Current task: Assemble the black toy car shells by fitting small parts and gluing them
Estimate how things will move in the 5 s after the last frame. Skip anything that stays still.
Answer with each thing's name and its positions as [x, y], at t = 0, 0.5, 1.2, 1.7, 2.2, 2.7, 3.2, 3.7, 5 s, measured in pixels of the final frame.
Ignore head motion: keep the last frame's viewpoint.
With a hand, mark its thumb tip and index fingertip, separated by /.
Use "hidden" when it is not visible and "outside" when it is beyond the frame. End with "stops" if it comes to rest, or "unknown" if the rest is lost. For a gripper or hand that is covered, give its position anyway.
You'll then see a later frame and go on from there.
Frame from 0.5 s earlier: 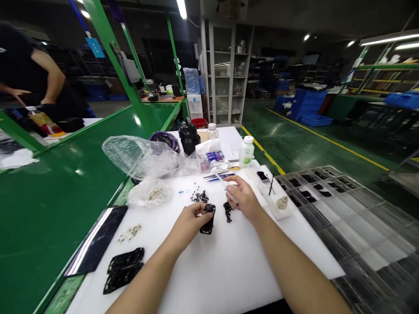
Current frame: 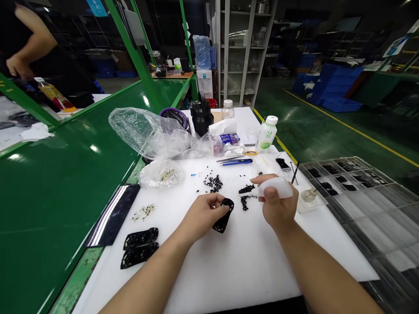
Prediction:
black toy car shell: [223, 215] [223, 218] [222, 219] [222, 219] [221, 217] [221, 218] [221, 217] [225, 227] [219, 186]
white glue squeeze bottle: [274, 188] [262, 191] [261, 190] [261, 190] [270, 190] [267, 191] [268, 191] [266, 173] [236, 176]
left hand: [231, 208]/[228, 210] [233, 209]/[230, 211] [231, 210]/[230, 212] [232, 210]/[229, 212] [231, 208]/[229, 211] [231, 208]/[229, 211] [230, 207]/[228, 210] [227, 222]/[227, 216] [212, 185]/[210, 178]
right hand: [264, 187]/[253, 186] [247, 188]/[241, 189] [247, 187]/[240, 191] [246, 187]/[241, 190] [257, 186]/[249, 192] [253, 186]/[246, 193] [253, 184]/[246, 194] [261, 170]/[260, 162] [219, 191]/[218, 188]

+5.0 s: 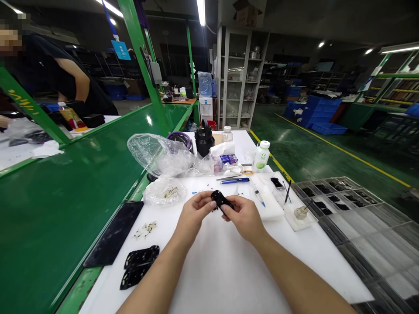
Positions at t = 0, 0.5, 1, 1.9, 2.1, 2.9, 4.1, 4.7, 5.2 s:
black toy car shell: [221, 201] [228, 202] [228, 204] [232, 207] [232, 208] [230, 210] [228, 209] [227, 215] [228, 216]
left hand: [215, 200]/[213, 195] [207, 204]/[208, 208] [209, 204]/[209, 206] [208, 208]/[204, 209] [208, 207]/[206, 207] [214, 203]/[215, 208] [217, 208]/[217, 210] [216, 218]/[215, 221] [220, 221]/[216, 216]
right hand: [222, 206]/[220, 203] [230, 207]/[228, 205] [228, 208]/[228, 208] [234, 207]/[229, 206] [234, 209]/[230, 207] [232, 212]/[227, 210] [232, 212]/[225, 208] [230, 217]/[222, 215] [230, 217]/[223, 215]

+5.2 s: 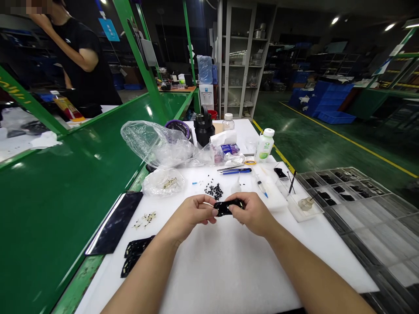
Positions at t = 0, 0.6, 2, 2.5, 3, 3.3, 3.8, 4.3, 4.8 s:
black toy car shell: [228, 208] [228, 206] [229, 203] [228, 201] [230, 201] [233, 204] [233, 208] [235, 210] [237, 213]
thin applicator stick: hidden hidden hidden hidden [310, 199] [343, 200] [233, 223] [236, 224] [349, 206]
right hand: [230, 208]/[224, 206] [230, 208]/[223, 205] [230, 204]/[225, 200] [241, 194]/[238, 188] [312, 193]/[311, 193] [351, 201]/[350, 197] [247, 232]/[243, 227] [244, 235]/[239, 228] [358, 202]/[353, 201]

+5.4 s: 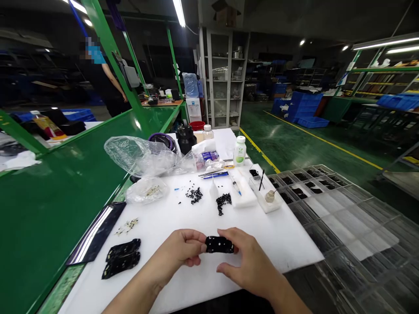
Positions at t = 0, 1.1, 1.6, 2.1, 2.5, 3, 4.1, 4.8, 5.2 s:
black toy car shell: [219, 244] [219, 219] [218, 204] [213, 205] [208, 204] [205, 203] [205, 204] [207, 204] [205, 207]
left hand: [206, 247]/[206, 245] [199, 212]/[205, 215] [201, 212]/[205, 216] [198, 198]/[199, 203] [196, 195]/[198, 201] [197, 194]/[198, 199] [196, 196]/[198, 197] [199, 200]/[199, 201] [197, 198]/[198, 203]
right hand: [221, 270]/[217, 234] [223, 230]/[211, 213] [219, 211]/[213, 199] [211, 211]/[209, 199] [206, 211]/[206, 197] [202, 210]/[204, 196] [202, 212]/[203, 198] [204, 210]/[206, 198] [203, 214]/[202, 201]

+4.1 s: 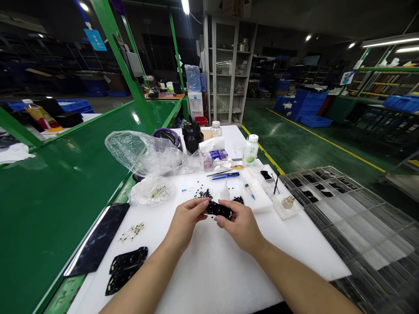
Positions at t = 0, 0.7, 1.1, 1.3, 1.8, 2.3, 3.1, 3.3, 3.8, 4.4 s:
black toy car shell: [219, 209] [221, 209] [219, 212] [219, 211] [219, 211] [218, 217] [226, 234] [226, 235] [226, 234] [223, 233]
thin applicator stick: hidden hidden hidden hidden hidden hidden [253, 212] [232, 221] [231, 221] [305, 191]
left hand: [209, 201]/[210, 201] [213, 205]/[211, 205] [211, 203]/[210, 207] [210, 202]/[210, 206] [212, 202]/[210, 206] [212, 204]/[211, 208] [218, 218]/[216, 219] [219, 218]/[216, 219] [219, 218]/[216, 219] [217, 216]/[214, 216]
right hand: [216, 218]/[216, 202] [218, 216]/[218, 201] [218, 220]/[215, 205] [218, 219]/[215, 204] [216, 219]/[216, 203] [231, 227]/[231, 202] [275, 212]/[275, 209] [241, 227]/[237, 222] [238, 228]/[233, 224] [311, 193]/[311, 192]

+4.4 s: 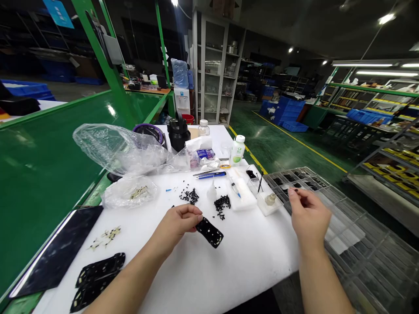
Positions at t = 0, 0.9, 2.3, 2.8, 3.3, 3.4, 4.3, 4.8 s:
black toy car shell: [209, 232] [211, 230] [209, 263] hidden hidden hidden hidden hidden
white glue squeeze bottle: [212, 193] [212, 193] [212, 193] [212, 193] [212, 193] [212, 193] [214, 193] [222, 190]
black toy car shell: [93, 292] [93, 292] [93, 292] [93, 292] [93, 292] [93, 292] [154, 292] [194, 228]
left hand: [204, 215]/[200, 216] [205, 216]/[202, 217] [197, 285]/[204, 258] unknown
right hand: [290, 190]/[290, 190] [211, 245]/[211, 223] [215, 291]/[208, 249] unknown

